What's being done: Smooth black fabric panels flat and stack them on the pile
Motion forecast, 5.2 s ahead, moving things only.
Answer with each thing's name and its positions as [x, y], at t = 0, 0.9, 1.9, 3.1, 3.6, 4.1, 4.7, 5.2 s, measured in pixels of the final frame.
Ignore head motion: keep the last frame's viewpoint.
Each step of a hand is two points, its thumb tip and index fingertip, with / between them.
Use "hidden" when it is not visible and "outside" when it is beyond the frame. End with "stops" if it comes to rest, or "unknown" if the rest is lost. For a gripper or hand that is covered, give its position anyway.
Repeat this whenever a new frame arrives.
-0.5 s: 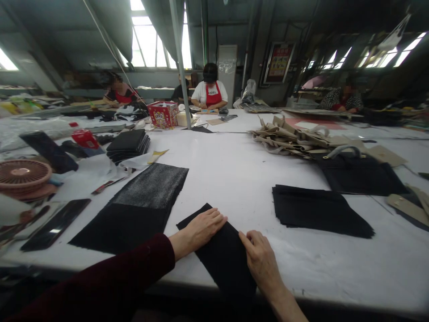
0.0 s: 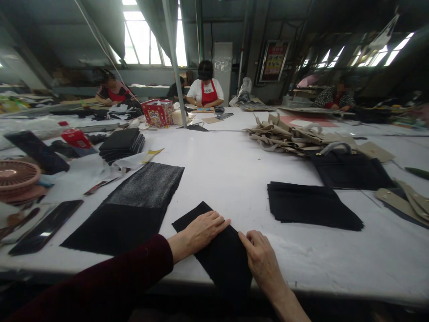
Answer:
black fabric panel: [218, 250] [221, 245] [227, 244] [227, 245] [270, 237] [314, 228] [311, 205] [284, 196]
left hand: [218, 230]/[232, 223] [230, 242]/[246, 235] [227, 244]/[250, 241] [216, 220]/[221, 221] unknown
right hand: [248, 242]/[239, 233] [256, 250]/[247, 239] [263, 254]/[253, 239] [268, 257]/[256, 248] unknown

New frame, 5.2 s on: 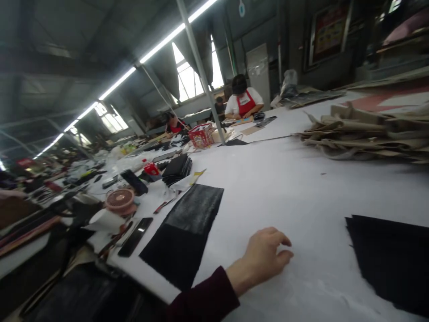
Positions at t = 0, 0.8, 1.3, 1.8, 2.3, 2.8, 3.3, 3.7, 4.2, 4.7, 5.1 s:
black fabric panel: [174, 253] [151, 253] [174, 264] [203, 277] [240, 294] [230, 287] [225, 275] [223, 271] [223, 273] [229, 290] [232, 305]
left hand: [293, 255]/[292, 247] [183, 244]/[187, 246] unknown

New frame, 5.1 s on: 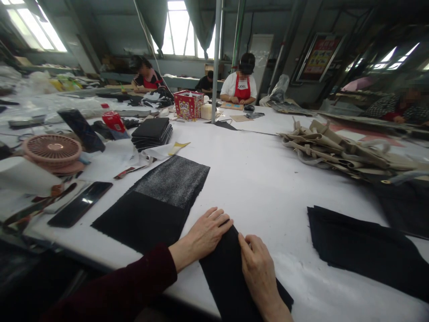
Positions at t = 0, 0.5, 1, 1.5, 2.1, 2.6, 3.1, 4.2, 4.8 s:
black fabric panel: [231, 276] [235, 282] [236, 283] [237, 285] [239, 285] [240, 289] [241, 288] [242, 285] [239, 280]
left hand: [223, 231]/[235, 224] [225, 235]/[236, 224] [228, 237]/[238, 228] [228, 241]/[243, 234] [234, 247]/[248, 240] [236, 253]/[253, 248] [240, 259]/[259, 255] [253, 278]/[275, 276] [255, 282]/[277, 283]
right hand: [245, 246]/[238, 235] [250, 254]/[243, 241] [253, 258]/[245, 245] [260, 267]/[251, 252] [268, 278]/[257, 261] [276, 288]/[263, 269] [285, 298]/[270, 277] [297, 313]/[281, 291] [293, 315]/[280, 292]

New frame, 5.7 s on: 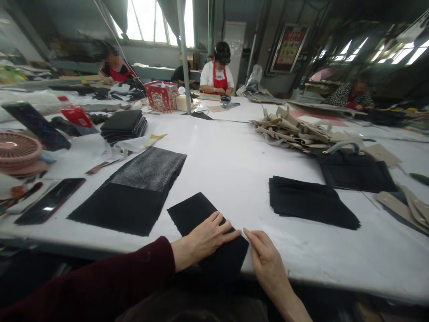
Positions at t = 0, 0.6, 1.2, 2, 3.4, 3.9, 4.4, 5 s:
black fabric panel: [210, 237] [210, 235] [209, 234] [212, 236] [209, 243] [211, 244] stops
left hand: [224, 237]/[242, 230] [219, 234]/[234, 225] [241, 238]/[243, 234] [243, 229]/[248, 232] [240, 225]/[241, 225] [238, 216]/[241, 220] [238, 224]/[240, 224] [231, 224]/[236, 224]
right hand: [257, 244]/[243, 230] [264, 258]/[250, 243] [257, 249]/[253, 239] [246, 237]/[241, 235] [244, 231]/[237, 230] [246, 234]/[239, 230] [249, 232]/[242, 229] [249, 225]/[240, 221]

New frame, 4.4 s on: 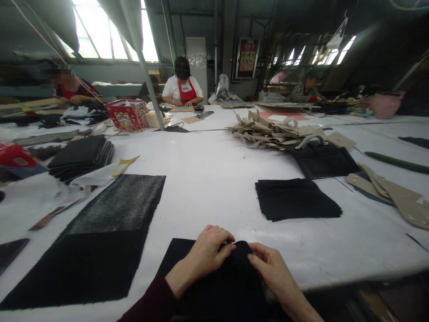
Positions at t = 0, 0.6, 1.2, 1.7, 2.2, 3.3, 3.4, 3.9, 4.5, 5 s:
black fabric panel: [208, 284] [208, 282] [208, 280] [211, 277] [215, 270] [219, 266] [218, 267] [216, 274] [212, 276] [222, 254]
left hand: [233, 247]/[234, 247] [225, 249]/[231, 247] [221, 254]/[234, 243] [222, 257]/[239, 243] [221, 256]/[241, 242] [220, 257]/[242, 244] [219, 257]/[242, 245] [220, 258]/[239, 242] [193, 259]/[215, 245] unknown
right hand: [246, 255]/[238, 251] [244, 243]/[234, 241] [247, 247]/[235, 243] [251, 252]/[239, 243] [254, 253]/[243, 242] [258, 257]/[246, 242] [260, 258]/[247, 242] [255, 256]/[239, 237] [264, 255]/[248, 242] [222, 256]/[223, 238]

